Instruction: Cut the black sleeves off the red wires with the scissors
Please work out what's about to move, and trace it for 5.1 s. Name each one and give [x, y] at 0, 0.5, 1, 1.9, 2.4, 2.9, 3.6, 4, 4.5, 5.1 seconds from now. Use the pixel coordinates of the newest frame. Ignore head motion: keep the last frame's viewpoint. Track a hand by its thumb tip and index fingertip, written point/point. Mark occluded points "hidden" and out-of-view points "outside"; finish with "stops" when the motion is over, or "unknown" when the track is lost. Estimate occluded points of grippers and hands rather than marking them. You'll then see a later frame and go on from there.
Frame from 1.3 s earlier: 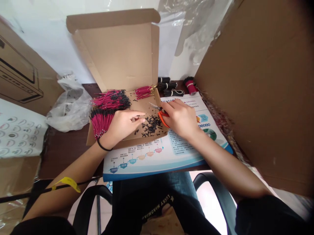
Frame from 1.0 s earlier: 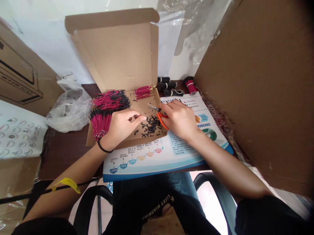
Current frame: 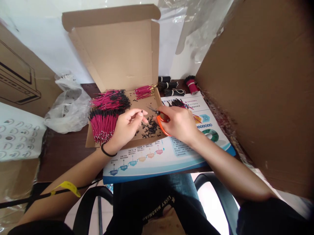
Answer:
orange-handled scissors: [160, 117] [157, 121] [156, 121] [154, 124] [154, 124] [157, 121] [154, 124] [155, 123] [157, 119] [157, 119]
right hand: [159, 117]/[158, 112] [156, 120]/[156, 118] [153, 122]/[153, 118] [149, 123]/[152, 119] [151, 122]/[152, 118] [151, 119]/[153, 115] [149, 124]/[151, 118] [149, 122]/[151, 118] [152, 119]/[154, 115] [153, 119]/[154, 115]

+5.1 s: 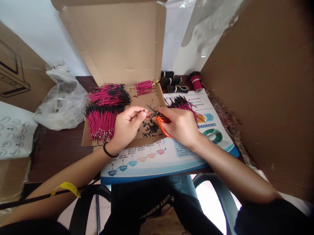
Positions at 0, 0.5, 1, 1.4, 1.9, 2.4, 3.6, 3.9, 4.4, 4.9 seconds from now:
red wire with black sleeve: [141, 112] [142, 114] [141, 115] [141, 116] [141, 115] [141, 117] [146, 117] [144, 114] [142, 114] [145, 116]
left hand: [147, 112]/[147, 111] [149, 113]/[149, 114] [148, 113]/[148, 117] [148, 114]/[149, 118] [148, 113]/[148, 117] [147, 116]/[148, 122] [150, 115]/[152, 118] [147, 112]/[150, 116] [146, 113]/[149, 116] [148, 114]/[151, 118]

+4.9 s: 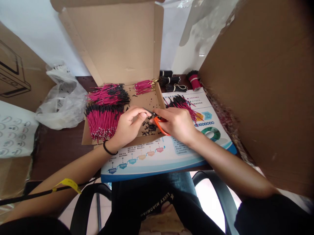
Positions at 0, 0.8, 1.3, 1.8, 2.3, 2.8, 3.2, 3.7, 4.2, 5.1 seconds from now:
orange-handled scissors: [156, 119] [161, 116] [179, 105] [170, 109] [163, 114] [164, 114] [163, 114] [161, 116] [159, 117] [158, 118]
red wire with black sleeve: hidden hidden hidden hidden hidden [129, 114] [127, 107] [140, 108] [141, 110] [143, 114]
left hand: [146, 113]/[150, 116] [144, 111]/[144, 112] [127, 97]/[126, 118] [129, 105]/[130, 109] [127, 111]/[129, 114] [129, 115]/[127, 118] [129, 108]/[130, 110] [143, 107]/[141, 108] [144, 108]/[144, 110] [147, 112]/[147, 113]
right hand: [152, 119]/[152, 113] [150, 122]/[150, 113] [182, 105]/[178, 103] [172, 108]/[171, 108] [165, 114]/[163, 112] [163, 115]/[162, 114] [164, 115]/[163, 113] [161, 117]/[158, 117] [156, 119]/[156, 118] [154, 119]/[154, 119]

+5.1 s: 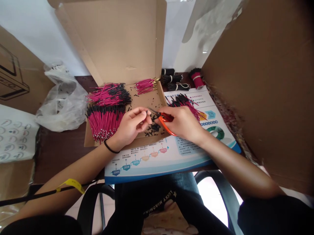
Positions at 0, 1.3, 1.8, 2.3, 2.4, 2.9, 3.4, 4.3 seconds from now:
right hand: [157, 120]/[157, 119] [157, 117]/[154, 111] [157, 117]/[154, 113] [160, 117]/[155, 112] [160, 116]/[155, 110] [157, 118]/[154, 112] [162, 115]/[156, 108] [162, 115]/[158, 110]

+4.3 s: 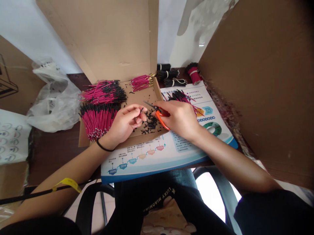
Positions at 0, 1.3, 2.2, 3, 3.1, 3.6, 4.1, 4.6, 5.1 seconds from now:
orange-handled scissors: [158, 113] [155, 117] stops
right hand: [158, 112]/[154, 107] [154, 115]/[151, 111] [152, 115]/[151, 112] [151, 118]/[151, 114] [151, 118]/[151, 114] [155, 115]/[152, 110] [151, 116]/[150, 112] [152, 118]/[153, 115] [151, 117]/[150, 112]

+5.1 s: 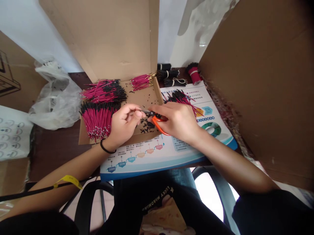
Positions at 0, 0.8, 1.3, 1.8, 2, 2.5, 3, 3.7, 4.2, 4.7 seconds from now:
orange-handled scissors: [155, 118] [156, 115] [155, 118] [156, 116] [154, 118] [155, 116] [160, 114] [162, 111] [163, 110] [159, 115]
red wire with black sleeve: [137, 112] [137, 111] [136, 113] [136, 112] [136, 112] [138, 112] [148, 123] [146, 112] stops
left hand: [142, 111]/[140, 111] [143, 111]/[141, 113] [144, 112]/[141, 114] [143, 111]/[142, 114] [143, 111]/[142, 113] [143, 110]/[142, 113] [141, 109]/[138, 106] [137, 105]/[140, 108] [144, 111]/[147, 107] [141, 109]/[146, 110]
right hand: [150, 116]/[149, 112] [153, 115]/[152, 109] [151, 117]/[149, 111] [151, 115]/[150, 107] [149, 117]/[148, 110] [151, 116]/[149, 109] [147, 118]/[147, 99] [149, 114]/[149, 99] [148, 113]/[149, 103] [145, 119]/[143, 108]

